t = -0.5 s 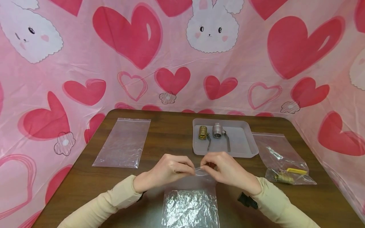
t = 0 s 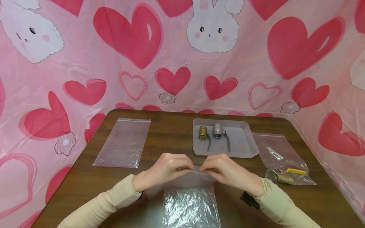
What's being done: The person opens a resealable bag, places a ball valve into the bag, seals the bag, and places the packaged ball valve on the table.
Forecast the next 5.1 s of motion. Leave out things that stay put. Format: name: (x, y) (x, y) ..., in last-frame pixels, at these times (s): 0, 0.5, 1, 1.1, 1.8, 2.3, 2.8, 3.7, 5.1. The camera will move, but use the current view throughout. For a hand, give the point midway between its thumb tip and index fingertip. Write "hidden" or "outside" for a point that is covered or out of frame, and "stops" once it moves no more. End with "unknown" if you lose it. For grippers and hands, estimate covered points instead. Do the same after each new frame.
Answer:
clear resealable plastic bag: (191, 199) (186, 197) (186, 193) (187, 193) (190, 192) (191, 192) (191, 190) (192, 192) (200, 190)
left hand: (194, 172) (193, 170) (190, 170) (189, 168) (186, 170) (183, 172) (185, 169) (189, 176) (196, 172)
right hand: (201, 174) (203, 175) (204, 174) (204, 173) (211, 169) (214, 169) (212, 174) (214, 175) (225, 137)

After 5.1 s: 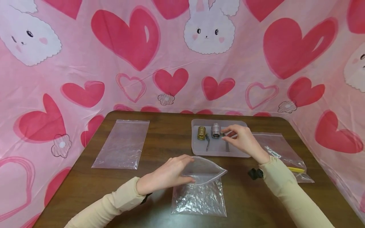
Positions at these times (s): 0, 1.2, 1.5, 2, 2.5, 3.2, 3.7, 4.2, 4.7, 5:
silver ball valve with lever handle: (217, 131) (217, 131) (217, 131) (217, 130) (215, 130) (215, 131) (217, 126) (214, 124) (211, 128) (205, 136)
right hand: (223, 137) (226, 133) (225, 134) (225, 136) (224, 136) (222, 134) (225, 130) (222, 130) (219, 134) (216, 141)

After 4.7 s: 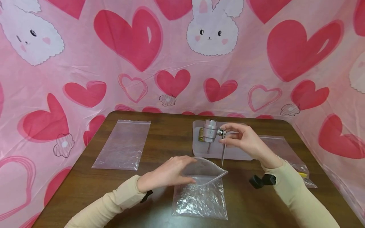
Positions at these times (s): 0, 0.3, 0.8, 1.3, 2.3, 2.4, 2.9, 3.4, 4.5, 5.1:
clear resealable plastic bag: (200, 191) (197, 191) (201, 191) (198, 193) (207, 194) (208, 194) (206, 196) (205, 197) (207, 191) (207, 183)
silver ball valve with lever handle: (212, 132) (207, 140) (203, 146) (198, 162) (196, 170) (196, 172) (195, 185) (195, 187) (195, 188) (196, 192)
left hand: (196, 172) (196, 172) (197, 171) (195, 173) (197, 172) (197, 173) (195, 170) (194, 170) (194, 174) (187, 160)
right hand: (221, 137) (218, 144) (214, 150) (210, 162) (207, 171) (205, 172) (199, 183) (200, 184) (224, 173) (232, 161)

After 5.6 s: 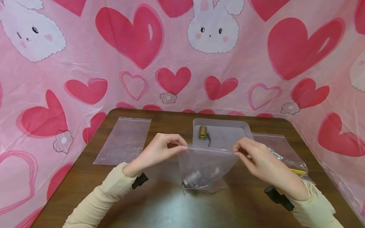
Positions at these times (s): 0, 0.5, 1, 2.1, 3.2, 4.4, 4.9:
clear resealable plastic bag: (206, 168) (208, 166) (211, 164) (212, 166) (213, 167) stops
silver ball valve with lever handle: (193, 182) (193, 183) (198, 180) (199, 180) (201, 179) (203, 181) (203, 181)
left hand: (188, 151) (189, 149) (187, 147) (193, 148) (200, 150) (209, 155) (209, 154)
right hand: (235, 156) (240, 153) (239, 152) (240, 152) (230, 155) (220, 156) (218, 157)

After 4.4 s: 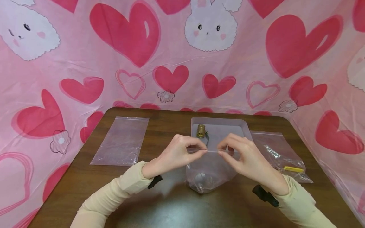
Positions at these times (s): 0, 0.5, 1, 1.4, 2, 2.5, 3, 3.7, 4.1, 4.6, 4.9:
clear resealable plastic bag: (211, 168) (211, 169) (209, 170) (210, 168) (210, 166) (212, 166) (213, 165) (209, 159) (205, 158) (206, 162) (212, 166)
silver ball valve with lever handle: (201, 181) (201, 181) (201, 182) (198, 180) (196, 179) (195, 179) (194, 178) (193, 177) (192, 176) (193, 185) (199, 188)
left hand: (207, 154) (207, 154) (207, 156) (198, 156) (192, 151) (192, 150) (194, 149) (187, 141) (183, 136) (184, 139) (190, 138)
right hand: (218, 156) (216, 157) (217, 160) (226, 158) (236, 156) (249, 159) (235, 168) (221, 181) (218, 178) (223, 188) (232, 193)

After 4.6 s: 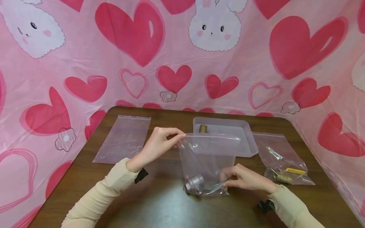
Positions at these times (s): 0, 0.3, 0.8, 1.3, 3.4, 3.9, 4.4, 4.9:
clear resealable plastic bag: (208, 162) (214, 166) (222, 170) (235, 177) (259, 176) stops
silver ball valve with lever handle: (195, 184) (201, 188) (211, 196) (226, 205) (250, 198) stops
left hand: (186, 139) (192, 138) (201, 140) (211, 147) (217, 156) (215, 156) (212, 155) (202, 150)
right hand: (224, 188) (233, 193) (245, 196) (262, 202) (289, 194) (288, 199) unknown

